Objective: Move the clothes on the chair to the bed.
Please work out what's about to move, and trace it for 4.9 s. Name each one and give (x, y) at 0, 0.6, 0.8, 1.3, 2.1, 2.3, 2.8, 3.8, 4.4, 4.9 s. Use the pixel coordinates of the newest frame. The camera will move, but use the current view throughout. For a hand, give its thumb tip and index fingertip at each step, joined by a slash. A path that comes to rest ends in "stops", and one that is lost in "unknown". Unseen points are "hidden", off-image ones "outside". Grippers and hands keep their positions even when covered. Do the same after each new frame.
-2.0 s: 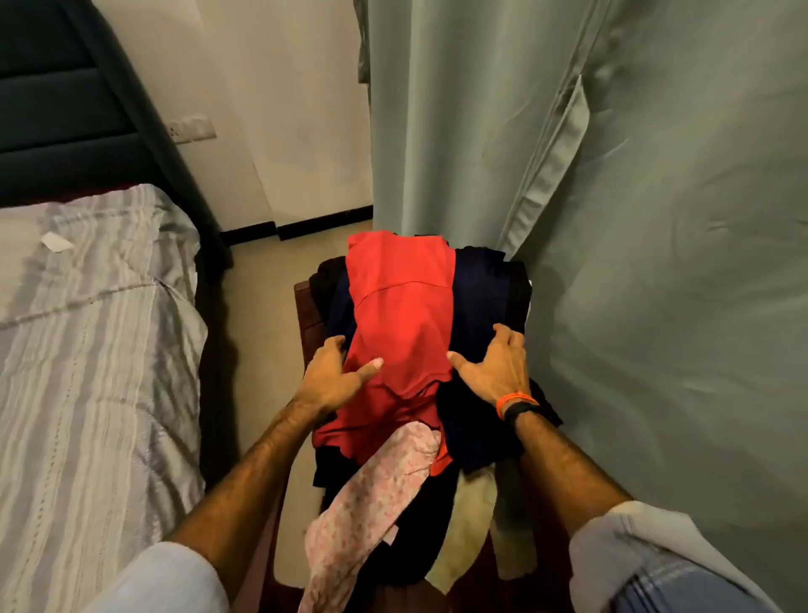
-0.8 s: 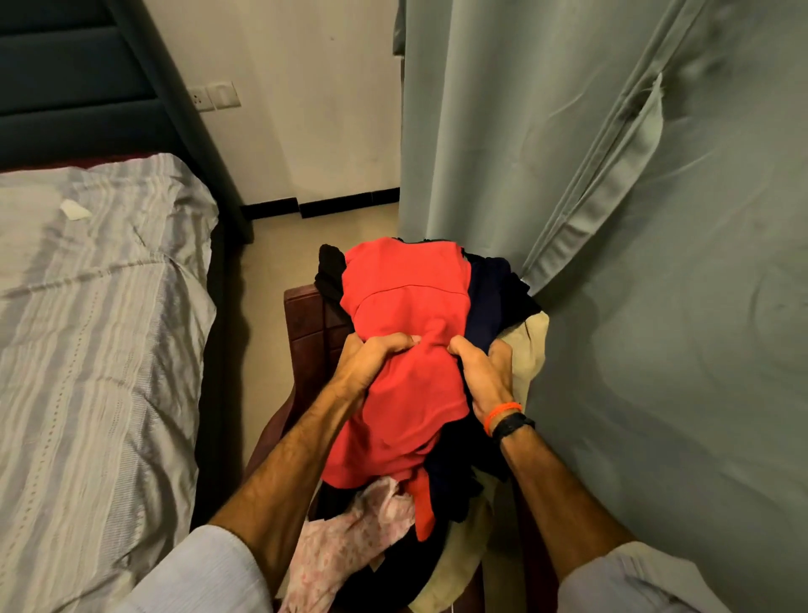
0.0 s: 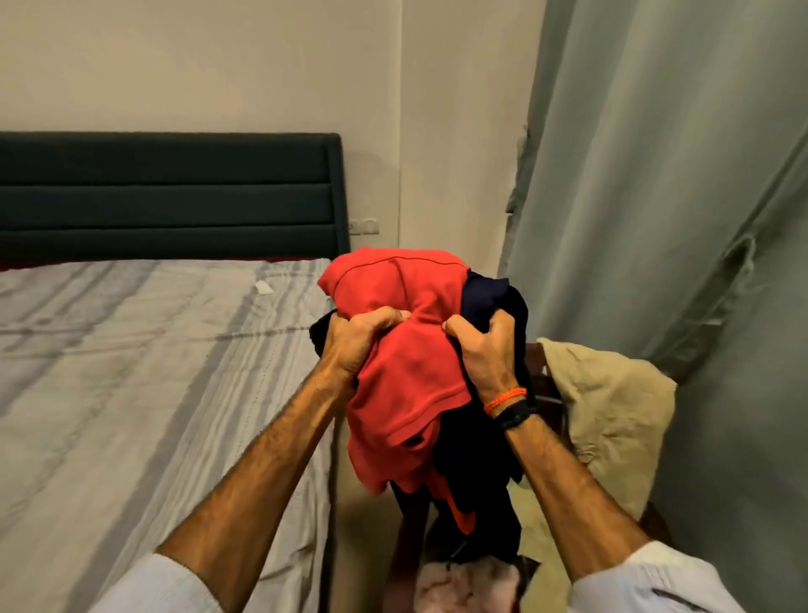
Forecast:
bundle of red top and dark clothes: (423, 360) (73, 427) outside (100, 560) (149, 533) stops
khaki trousers: (606, 423) (606, 423) (606, 423) (606, 423) (606, 423) (606, 423) (606, 423) (591, 510) (591, 434) (593, 423)
pink floral garment: (467, 588) (467, 588) (467, 588) (467, 588) (467, 588) (467, 588) (467, 588) outside (486, 556) (505, 488)
navy garment with white piping: hidden hidden hidden hidden (466, 524) (466, 524) (466, 524) (467, 525) (494, 455) (525, 397)
left hand: (406, 322)/(405, 315) (15, 362)/(41, 354) outside (79, 556)/(40, 584) (257, 479)/(246, 469) (355, 471)/(343, 461) (488, 514)/(478, 507) (473, 583)/(471, 531) (496, 508)/(496, 428) (534, 437)/(539, 410)
right hand: (443, 315)/(466, 328) (74, 344)/(123, 344) outside/(51, 322) (120, 531)/(147, 489) (277, 479)/(277, 461) (378, 474)/(379, 456) (536, 514)/(532, 506) (505, 536)/(500, 520) (525, 481)/(520, 473) (557, 406)/(550, 421)

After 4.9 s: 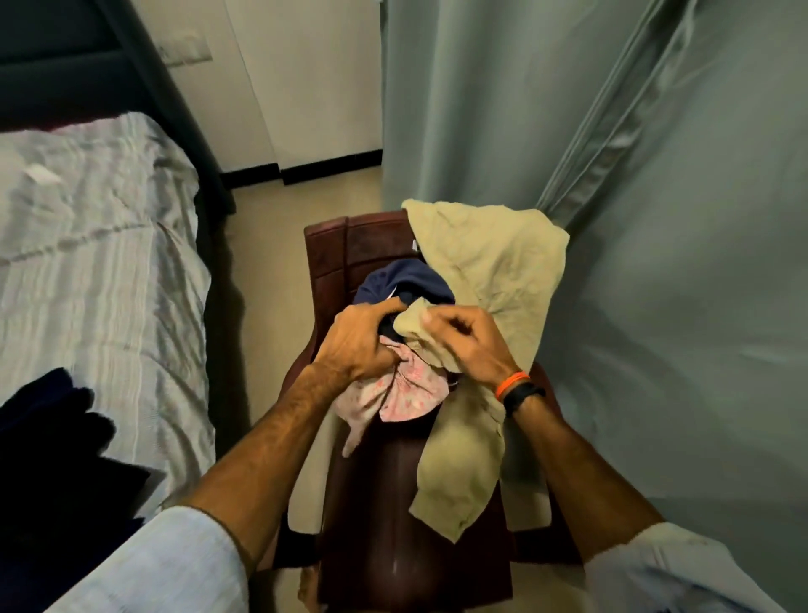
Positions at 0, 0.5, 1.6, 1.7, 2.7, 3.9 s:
khaki trousers: (486, 303) (480, 294) (377, 184) (325, 180) hidden outside
pink floral garment: (394, 389) (407, 365) (354, 299) (308, 305) outside outside
navy garment with white piping: (401, 288) (389, 270) (256, 193) (184, 198) hidden outside
left hand: (401, 349)/(410, 309) (408, 316)/(406, 288) (318, 239)/(280, 179) (246, 251)/(196, 186) unknown
right hand: (419, 313)/(417, 330) (497, 257)/(503, 227) (405, 158)/(414, 150) (330, 162)/(335, 156) unknown

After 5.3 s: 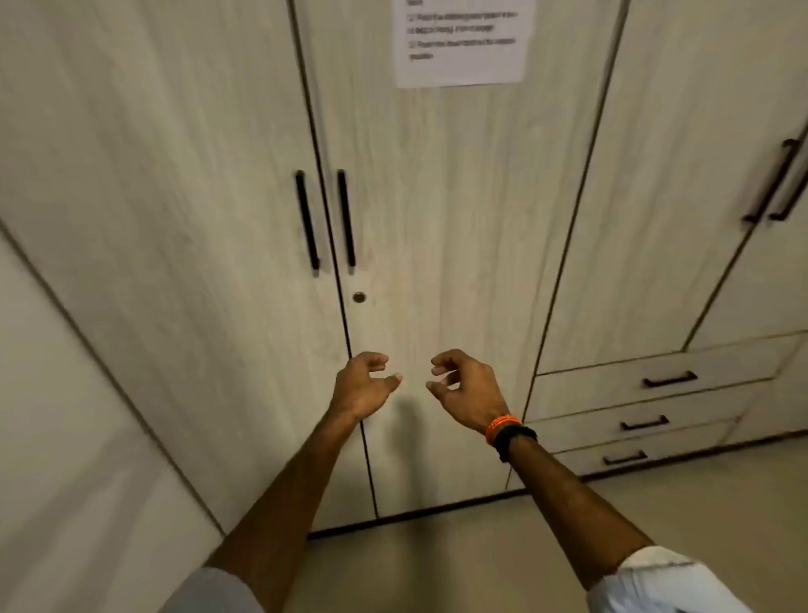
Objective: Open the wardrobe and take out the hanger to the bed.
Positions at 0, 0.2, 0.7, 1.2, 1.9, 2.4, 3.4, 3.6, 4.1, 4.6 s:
wardrobe door with paper notice: (448, 240) (448, 240) (434, 180) (428, 172) (479, 216) (716, 224) (501, 225) stops
plain wardrobe door: (189, 240) (189, 240) (189, 240) (189, 240) (189, 240) (189, 240) (189, 240) (189, 240) (184, 216) (189, 220)
left hand: (401, 375)/(387, 361) (347, 332)/(332, 319) (306, 240)/(290, 231) (306, 252)/(293, 228) (407, 270)/(397, 244) (796, 319)/(739, 224) (528, 320)/(497, 292) (419, 298)/(393, 281) (311, 229)/(289, 214) (311, 235)/(293, 225)
right hand: (429, 382)/(434, 363) (374, 334)/(377, 314) (326, 244)/(331, 228) (319, 255)/(325, 235) (406, 335)/(421, 303) (688, 371)/(725, 330) (545, 367)/(543, 327) (453, 346)/(451, 308) (331, 279)/(335, 251) (305, 294)/(307, 280)

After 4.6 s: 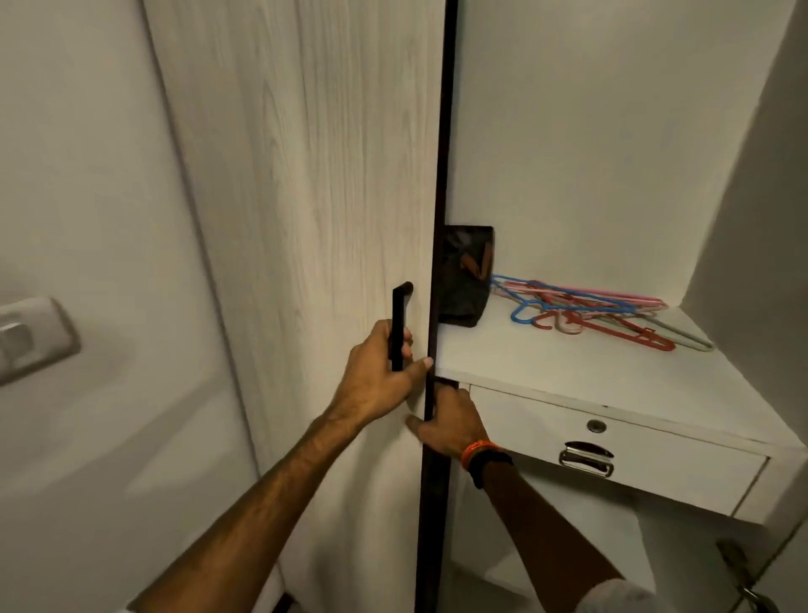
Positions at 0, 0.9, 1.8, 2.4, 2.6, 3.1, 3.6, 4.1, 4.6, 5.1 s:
plain wardrobe door: (335, 291) (166, 328) (120, 318) (120, 318) (120, 318) hidden hidden hidden hidden hidden
bunch of colored plastic hangers: (581, 312) (581, 312) (581, 312) (581, 312) (581, 312) (581, 312) (560, 302) (557, 303) (565, 279) (546, 261)
left hand: (428, 357)/(411, 339) outside outside (339, 407)/(331, 381) (425, 383)/(415, 361) (517, 334)/(510, 322) (544, 305)/(540, 305) (532, 289)/(532, 288) (500, 268)/(502, 272) (569, 263)/(571, 274)
right hand: (405, 416)/(416, 396) outside/(10, 565) outside (374, 408)/(377, 398) (452, 384)/(459, 372) (548, 338)/(553, 330) (562, 320)/(570, 304) (562, 322)/(562, 310) (579, 287)/(582, 287) (560, 283)/(567, 264)

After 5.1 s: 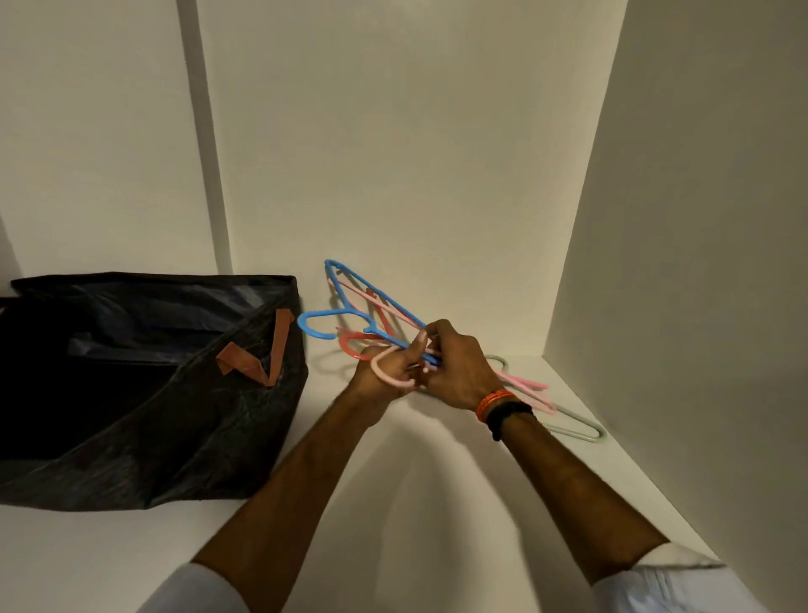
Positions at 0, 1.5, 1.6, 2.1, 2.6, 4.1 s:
bunch of colored plastic hangers: (391, 329) (349, 365) (354, 366) (390, 375) (391, 398) hidden
grey plastic hanger: (549, 407) (511, 388) (493, 376) (389, 311) (412, 379) hidden
left hand: (425, 338)/(430, 350) (329, 311)/(330, 314) (331, 312)/(332, 313) (381, 322)/(386, 321) (384, 344)/(389, 340) unknown
right hand: (415, 371)/(423, 335) (466, 390)/(468, 382) (467, 368)/(470, 362) (399, 311)/(393, 313) (386, 349)/(372, 340) unknown

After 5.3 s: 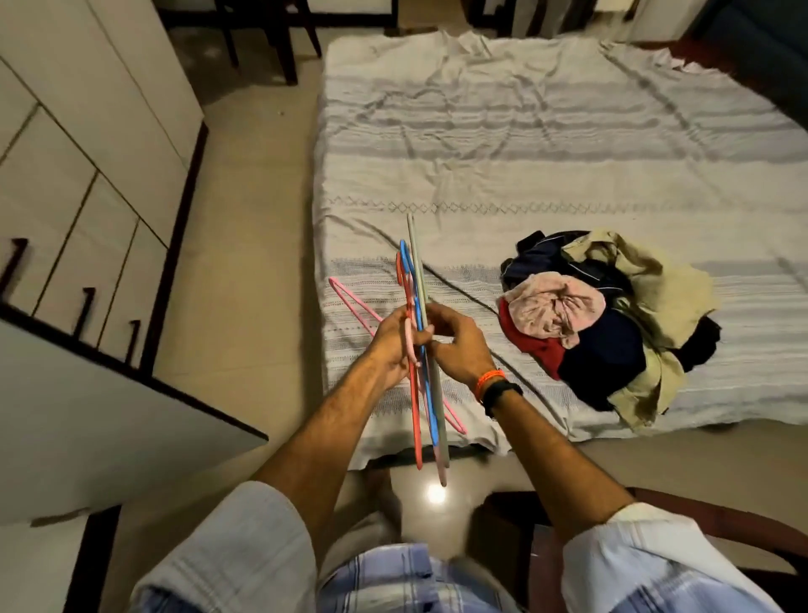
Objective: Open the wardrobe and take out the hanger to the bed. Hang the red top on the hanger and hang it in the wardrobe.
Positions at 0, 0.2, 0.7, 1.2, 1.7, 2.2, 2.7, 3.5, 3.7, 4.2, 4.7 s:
khaki trousers: (659, 303) (659, 303) (659, 303) (659, 303) (659, 303) (659, 303) (683, 274) (690, 296) (709, 271) (719, 283) (720, 279)
pink floral garment: (553, 306) (553, 306) (553, 306) (553, 306) (553, 306) (553, 306) (553, 306) (573, 305) (574, 300) (559, 298) (571, 296)
navy garment with white piping: (555, 259) (555, 259) (555, 259) (555, 259) (555, 259) (555, 259) (555, 259) (555, 259) (555, 259) (578, 266) (570, 256)
bunch of colored plastic hangers: (417, 348) (427, 324) (422, 314) (412, 305) stops
grey plastic hanger: (425, 335) (435, 309) (420, 293) stops
left hand: (431, 341)/(430, 318) (436, 296)/(439, 275) (379, 328)/(375, 324) (406, 305)/(400, 303) (482, 280)/(478, 276) (571, 276)/(563, 273) (605, 248)/(586, 237) (592, 290)/(578, 277) (605, 290)/(610, 271) (558, 261)/(544, 255) (601, 276)/(636, 252)
right hand: (424, 344)/(425, 311) (430, 290)/(426, 267) (419, 307)/(431, 301) (439, 306)/(447, 294) (515, 287)/(519, 278) (616, 287)/(612, 277) (615, 277)/(634, 258) (686, 296)/(734, 297) (629, 285)/(650, 264) (686, 294)/(682, 297) (639, 278)/(619, 271)

